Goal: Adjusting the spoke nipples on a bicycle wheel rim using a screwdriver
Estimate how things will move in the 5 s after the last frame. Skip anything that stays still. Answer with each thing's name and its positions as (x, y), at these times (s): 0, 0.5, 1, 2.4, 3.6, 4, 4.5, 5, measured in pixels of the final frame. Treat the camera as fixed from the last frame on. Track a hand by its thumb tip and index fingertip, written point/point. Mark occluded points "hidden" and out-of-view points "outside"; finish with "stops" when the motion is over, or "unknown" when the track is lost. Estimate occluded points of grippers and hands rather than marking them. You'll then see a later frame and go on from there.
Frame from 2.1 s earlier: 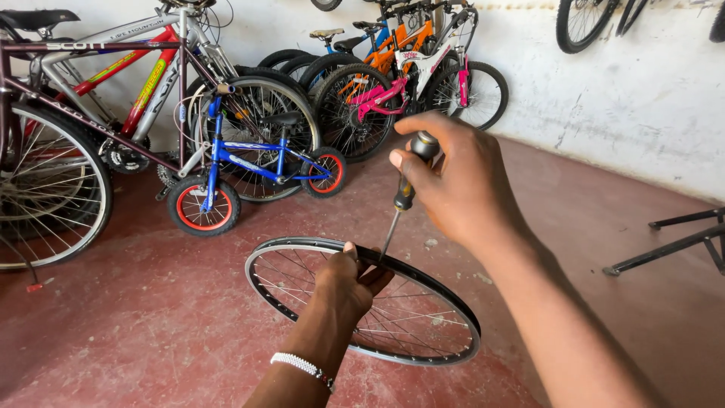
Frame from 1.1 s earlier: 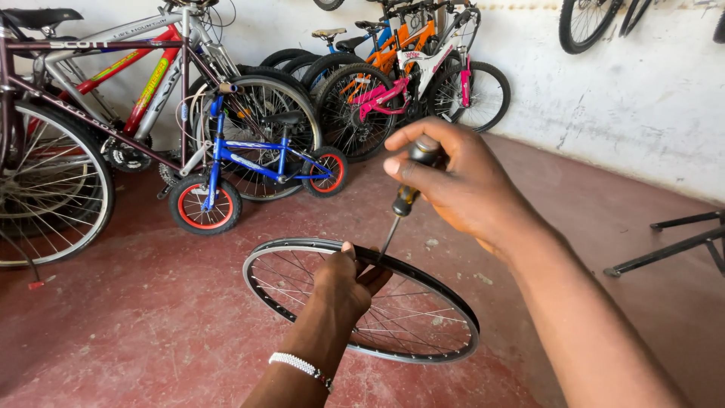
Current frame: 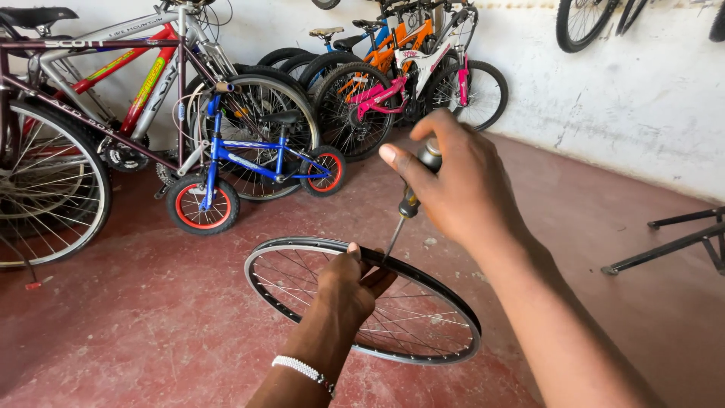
left hand: (348, 244)/(366, 250) (352, 245)/(368, 252) (352, 245)/(369, 250) (350, 246)/(370, 252) (352, 252)/(369, 255) (343, 251)/(357, 255) (340, 250)/(352, 252) (337, 246)/(351, 249)
right hand: (389, 156)/(419, 145) (402, 174)/(404, 134) (386, 172)/(416, 160) (395, 161)/(427, 132) (411, 175)/(404, 143) (395, 177)/(407, 153) (398, 185)/(407, 164) (395, 172)/(443, 178)

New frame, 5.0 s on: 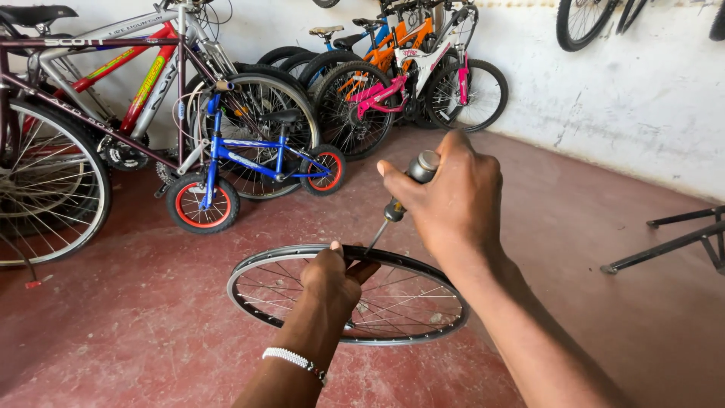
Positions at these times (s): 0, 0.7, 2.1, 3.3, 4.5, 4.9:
spoked bicycle wheel rim without tire: (349, 295) (344, 297) (341, 296) (344, 297) (332, 294) (332, 294)
black and yellow screwdriver: (397, 209) (437, 192) (401, 196) (398, 204) (441, 202) (429, 210)
left hand: (332, 244)/(346, 247) (324, 247)/(333, 257) (310, 237)/(330, 252) (318, 238)/(341, 252) (344, 254)/(334, 246) (343, 256)/(331, 247)
right hand: (388, 169)/(436, 176) (449, 154)/(476, 151) (381, 183)/(392, 183) (383, 203)/(405, 160) (455, 178)/(494, 149) (437, 189)/(469, 164)

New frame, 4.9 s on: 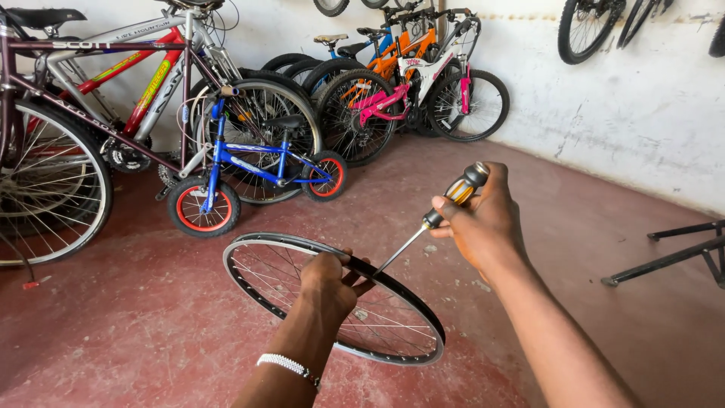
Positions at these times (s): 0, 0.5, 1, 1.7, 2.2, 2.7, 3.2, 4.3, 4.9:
spoked bicycle wheel rim without tire: (334, 299) (333, 299) (328, 295) (346, 311) (346, 304) (322, 305) (320, 310) (349, 318) (352, 313)
black and yellow screwdriver: (434, 218) (426, 220) (418, 224) (428, 209) (442, 208) (455, 227) (446, 236) (416, 234) (426, 229)
left hand: (347, 261)/(335, 253) (345, 259)/(332, 250) (339, 256)/(321, 246) (364, 265)/(359, 254) (372, 256)/(354, 250) (290, 243)/(302, 270) (298, 251)/(323, 265) (319, 248)/(360, 267) (331, 245)/(364, 262)
right hand: (443, 197)/(475, 173) (423, 207)/(453, 180) (416, 209)/(444, 196) (418, 125)/(434, 162) (450, 122)/(441, 168) (495, 155)/(472, 199) (475, 171)/(465, 210) (405, 190)/(419, 220) (437, 156)/(429, 204)

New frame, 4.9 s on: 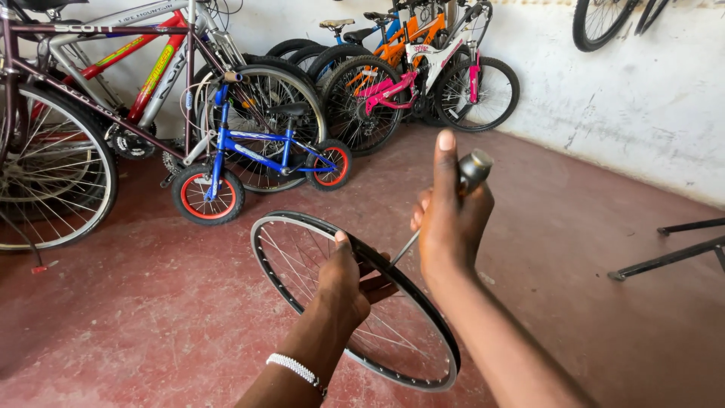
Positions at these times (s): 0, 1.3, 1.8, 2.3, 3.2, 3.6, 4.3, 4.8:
black and yellow screwdriver: (435, 215) (438, 212) (442, 209) (440, 205) (437, 207) (428, 201) (435, 206) (431, 201)
left hand: (335, 232)/(369, 249) (331, 230)/(364, 244) (333, 230)/(364, 243) (328, 228)/(359, 239) (322, 232)/(358, 242) (328, 232)/(361, 241) (326, 231)/(346, 243) (325, 231)/(356, 240)
right hand: (449, 139)/(438, 190) (453, 178)/(463, 165) (440, 158)/(491, 189) (444, 180)/(457, 167) (443, 165)/(492, 179) (424, 176)/(456, 179) (450, 183)/(462, 180) (440, 177)/(458, 165)

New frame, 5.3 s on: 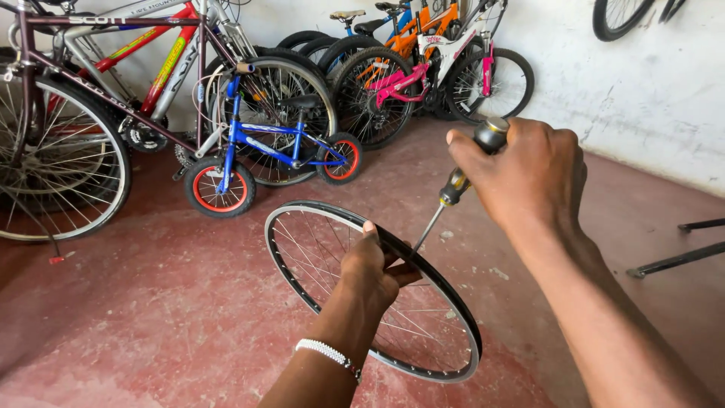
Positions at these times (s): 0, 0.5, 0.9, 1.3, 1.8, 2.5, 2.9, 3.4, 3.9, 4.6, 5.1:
spoked bicycle wheel rim without tire: (373, 291) (371, 292) (367, 267) (368, 277) (362, 258) (349, 263) (334, 267) stops
black and yellow screwdriver: (453, 190) (462, 255) (456, 300) (451, 331) (438, 338) (411, 336) (425, 335) (423, 340) (424, 337) (425, 325) (419, 337)
left hand: (364, 221)/(389, 235) (347, 220)/(383, 232) (382, 236)/(408, 252) (385, 246)/(407, 262) (371, 241)/(389, 258) (355, 235)/(380, 250) (343, 229)/(364, 232) (332, 220)/(344, 255) (332, 220)/(357, 248) (344, 225)/(364, 251) (349, 233)/(364, 245)
right hand: (458, 137)/(494, 162) (466, 285)/(469, 259) (456, 297)/(474, 327) (455, 355)/(466, 343) (440, 325)/(430, 337) (412, 337)/(415, 357) (425, 316)/(407, 315) (422, 325)/(405, 322) (418, 340)/(407, 327) (435, 336)/(418, 315) (412, 318)/(399, 318)

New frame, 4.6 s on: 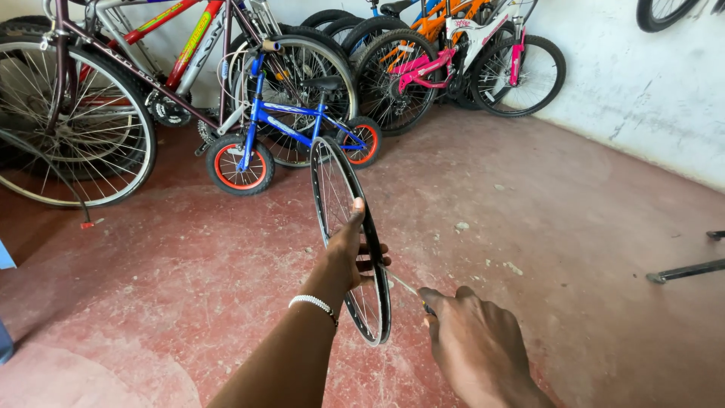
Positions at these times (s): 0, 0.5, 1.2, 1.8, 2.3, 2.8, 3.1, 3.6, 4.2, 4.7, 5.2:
black and yellow screwdriver: (433, 307) (425, 319) (419, 307) (413, 310) (412, 317) (421, 316) (407, 309) (424, 318) (424, 316) (412, 309) (407, 315)
left hand: (357, 203)/(375, 232) (361, 212)/(376, 226) (361, 214)/(378, 234) (359, 220)/(376, 240) (369, 219)/(384, 239) (372, 221)/(384, 239) (363, 222)/(378, 241) (369, 220)/(384, 237) (367, 218)/(382, 236) stops
right hand: (443, 318)/(426, 297) (420, 300)/(407, 299) (423, 296)/(419, 304) (420, 299)/(395, 318) (411, 325)/(415, 340) (419, 324)/(431, 331) (410, 301)/(389, 316) (422, 324)/(433, 342) (416, 324)/(428, 340) (414, 296)/(408, 309) (403, 322)/(401, 339)

